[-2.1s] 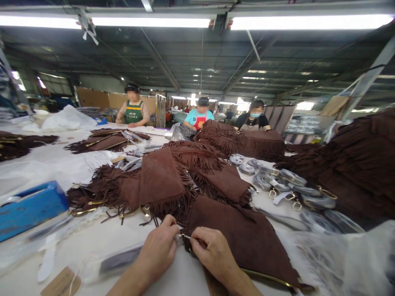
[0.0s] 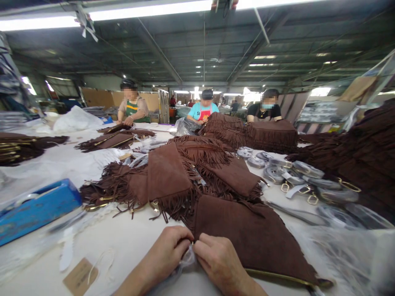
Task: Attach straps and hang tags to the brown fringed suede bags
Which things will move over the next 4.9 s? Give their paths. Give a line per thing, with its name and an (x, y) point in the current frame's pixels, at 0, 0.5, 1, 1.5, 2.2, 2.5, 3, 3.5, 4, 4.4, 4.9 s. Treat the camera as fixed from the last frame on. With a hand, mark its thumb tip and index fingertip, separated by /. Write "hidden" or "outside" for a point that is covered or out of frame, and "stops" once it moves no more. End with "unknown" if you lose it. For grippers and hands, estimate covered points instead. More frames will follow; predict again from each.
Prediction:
brown fringed suede bag: (247, 240) (246, 239) (246, 236) (248, 238) (248, 237) (249, 238) (255, 236) stops
kraft hang tag with string: hidden hidden hidden hidden hidden (216, 279) (198, 254) (202, 263) (212, 258) (204, 248) (195, 238)
short plastic-wrapped wrist strap: (184, 261) (189, 263) (189, 263) (186, 252) (188, 259) (185, 257) (186, 257) (186, 256) (185, 256) (184, 253) (149, 269)
left hand: (187, 244)/(194, 250) (187, 247)/(196, 251) (185, 238)/(186, 243) (188, 255)/(191, 249) (187, 240)/(188, 247) (185, 225)/(184, 233) (193, 235)/(192, 244) (189, 230)/(189, 241) (191, 227)/(186, 234) (185, 226)/(181, 228) (193, 236)/(198, 236)
right hand: (196, 247)/(200, 259) (197, 245)/(199, 257) (202, 251)/(191, 246) (203, 245)/(198, 247) (203, 244)/(198, 247) (196, 230)/(192, 235) (196, 224)/(196, 230) (196, 226)/(195, 232) (201, 236)/(202, 233) (215, 230)/(206, 214) (199, 231)/(194, 238)

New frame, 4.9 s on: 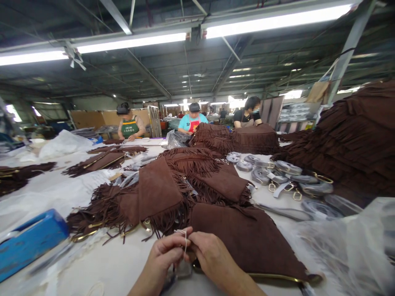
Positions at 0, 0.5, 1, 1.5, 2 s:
brown fringed suede bag: (244, 240) (245, 245) (234, 255) (211, 250) (211, 250)
kraft hang tag with string: (190, 255) (142, 224) (152, 226) (161, 229) (161, 229)
left hand: (184, 252)/(189, 251) (139, 223)/(140, 224) (158, 244)/(169, 234) (58, 276)/(71, 258) (58, 271)/(66, 278)
right hand: (192, 246)/(187, 254) (193, 247)/(190, 245) (188, 268)/(191, 278) unknown

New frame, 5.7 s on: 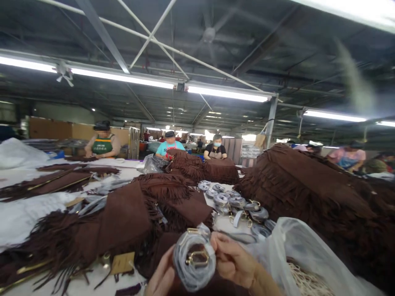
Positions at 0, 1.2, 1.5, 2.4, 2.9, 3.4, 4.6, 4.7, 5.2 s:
brown fringed suede bag: (170, 255) (170, 255) (170, 255) (170, 255) (170, 255) (170, 255) (196, 261) (195, 259) (199, 264)
coiled plastic-wrapped shoulder strap: (194, 260) outside outside outside outside outside outside outside outside
left hand: (183, 268)/(184, 257) (171, 271)/(174, 284) (168, 263)/(172, 272) (189, 283)/outside (180, 277)/outside (185, 288)/(190, 295) outside/(186, 287) (178, 288)/(183, 289) (177, 248)/(172, 259)
right hand: (216, 241)/(216, 250) outside outside (194, 266)/(191, 277) (208, 274)/(211, 292) (203, 288)/outside (234, 276)/(235, 288) (226, 280)/(229, 292) (202, 294)/outside

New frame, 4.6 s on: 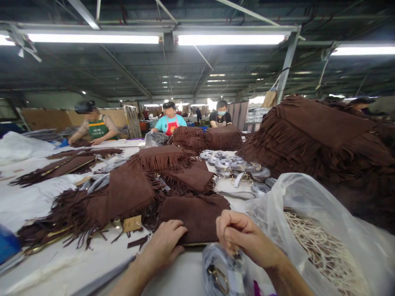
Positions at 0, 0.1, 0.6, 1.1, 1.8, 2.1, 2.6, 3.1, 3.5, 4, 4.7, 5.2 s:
coiled plastic-wrapped shoulder strap: (225, 271) (222, 271) (207, 273) (191, 272) (190, 277) (189, 275) (181, 269) (180, 259) (185, 253) (184, 246) (182, 250) (181, 253)
left hand: (178, 252)/(187, 237) (180, 239)/(184, 239) (176, 211)/(173, 219) (173, 211)/(175, 215) (173, 215)/(174, 217) (174, 217)/(173, 219) (173, 216)/(173, 217) (172, 209)/(175, 209) (191, 220)/(190, 229) (188, 217)/(187, 228) (188, 220)/(187, 227) (188, 222)/(188, 230)
right hand: (223, 231)/(225, 239) (216, 234)/(220, 242) (200, 241)/(198, 249) (183, 234)/(181, 241) (188, 234)/(186, 240) (180, 238)/(174, 230) (173, 228)/(172, 230) (182, 212)/(182, 221) (193, 202)/(191, 204) (198, 198)/(193, 206) (185, 212)/(185, 219) (184, 214)/(187, 220)

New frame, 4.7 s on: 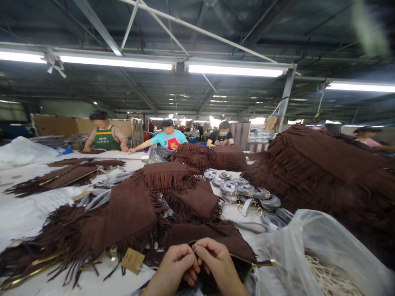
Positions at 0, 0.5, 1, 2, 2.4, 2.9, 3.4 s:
coiled plastic-wrapped shoulder strap: outside outside outside outside outside (202, 295) (210, 290)
left hand: (197, 258)/(195, 266) (197, 260)/(196, 270) (197, 255)/(197, 265) (192, 260)/(191, 270) (191, 262)/(189, 272) (187, 264)/(192, 255) (184, 268)/(194, 269)
right hand: (195, 247)/(193, 254) (193, 250)/(196, 257) (199, 242)/(199, 253) (196, 251)/(198, 264) (196, 254)/(198, 269) unknown

